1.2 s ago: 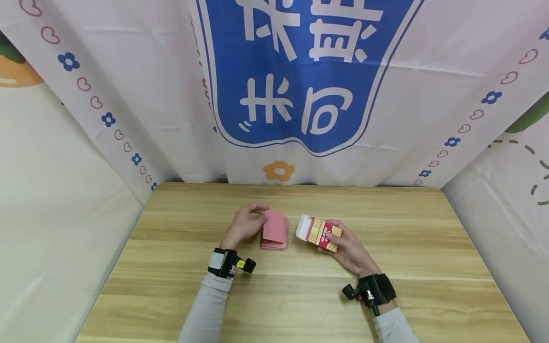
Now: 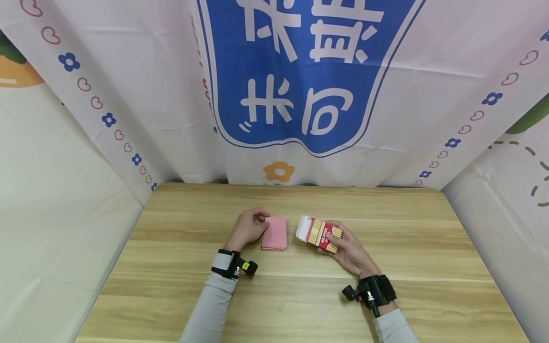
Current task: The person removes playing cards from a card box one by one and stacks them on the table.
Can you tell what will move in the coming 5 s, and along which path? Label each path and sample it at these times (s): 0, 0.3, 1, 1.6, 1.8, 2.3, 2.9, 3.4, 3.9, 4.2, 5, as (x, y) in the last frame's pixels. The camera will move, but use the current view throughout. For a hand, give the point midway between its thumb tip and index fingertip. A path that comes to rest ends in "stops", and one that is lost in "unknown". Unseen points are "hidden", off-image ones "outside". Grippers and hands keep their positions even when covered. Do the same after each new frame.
pink playing card: hidden hidden hidden hidden hidden hidden (305, 230) (298, 225) (285, 215) (279, 215) (276, 229)
left hand: (262, 220) (262, 221) (267, 212) (297, 227) (299, 232) (298, 235) (292, 233) (276, 221) (267, 208) (262, 203) (263, 215)

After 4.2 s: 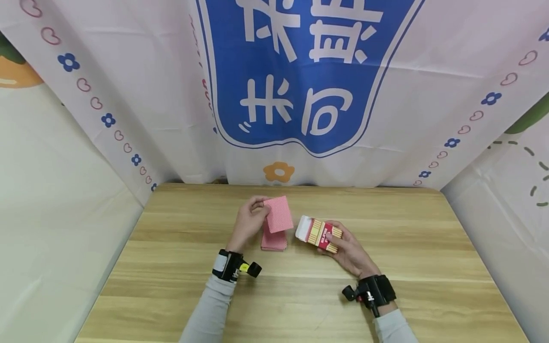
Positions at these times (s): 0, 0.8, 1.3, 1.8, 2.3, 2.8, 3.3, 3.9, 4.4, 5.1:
pink playing card: (278, 214) (275, 228) (274, 231) (272, 232) stops
left hand: (262, 203) (263, 216) (262, 218) (262, 220) (262, 218) (273, 213) (292, 222) (298, 234) (297, 236) (289, 232)

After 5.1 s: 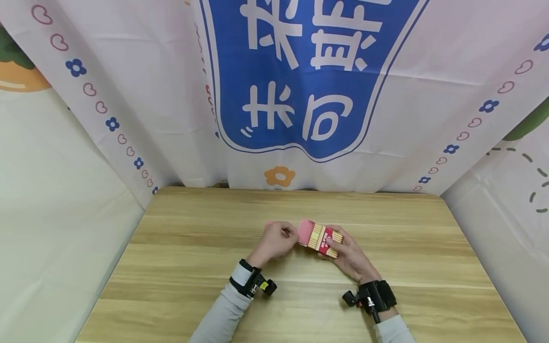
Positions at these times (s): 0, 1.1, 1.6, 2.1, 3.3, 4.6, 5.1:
pink playing card: (305, 232) (282, 223) (278, 229) (278, 233) stops
left hand: (290, 236) (264, 212) (264, 214) (264, 219) (264, 222) (300, 231) (300, 239)

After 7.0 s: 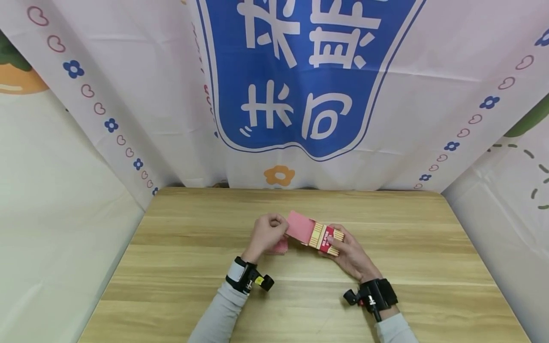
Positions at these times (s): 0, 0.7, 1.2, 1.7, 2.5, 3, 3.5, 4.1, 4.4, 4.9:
pink playing card: (299, 228) (281, 223) (275, 229) (275, 234) (276, 235) (272, 231) stops
left hand: (279, 225) (265, 212) (264, 215) (264, 219) (264, 222) (263, 220) (280, 219) (298, 232) (299, 237) (298, 238)

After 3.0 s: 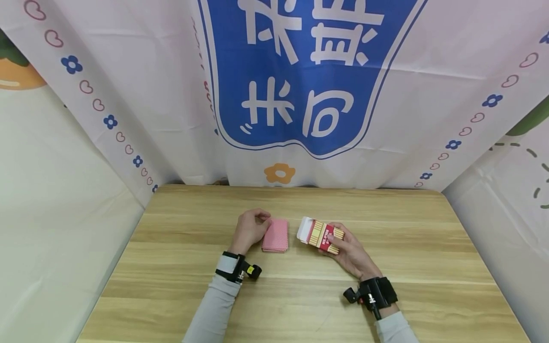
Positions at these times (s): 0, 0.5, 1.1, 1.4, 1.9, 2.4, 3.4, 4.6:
pink playing card: hidden hidden hidden hidden hidden (311, 230) (303, 226) (276, 228)
left hand: (264, 218) (280, 217) (298, 230) (300, 235) (298, 237) (299, 236) (282, 224) (263, 212)

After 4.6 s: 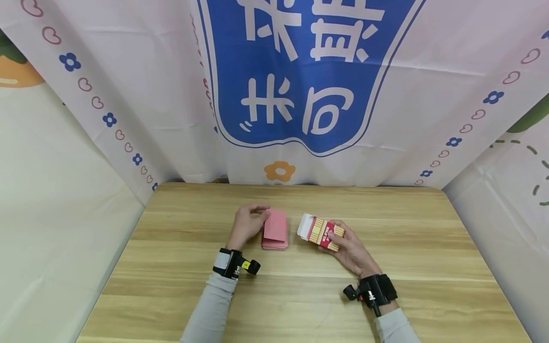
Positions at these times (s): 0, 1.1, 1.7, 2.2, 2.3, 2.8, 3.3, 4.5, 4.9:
left hand: (263, 210) (263, 217) (263, 218) (262, 217) (262, 215) (286, 216) (299, 230) (297, 233) (288, 226)

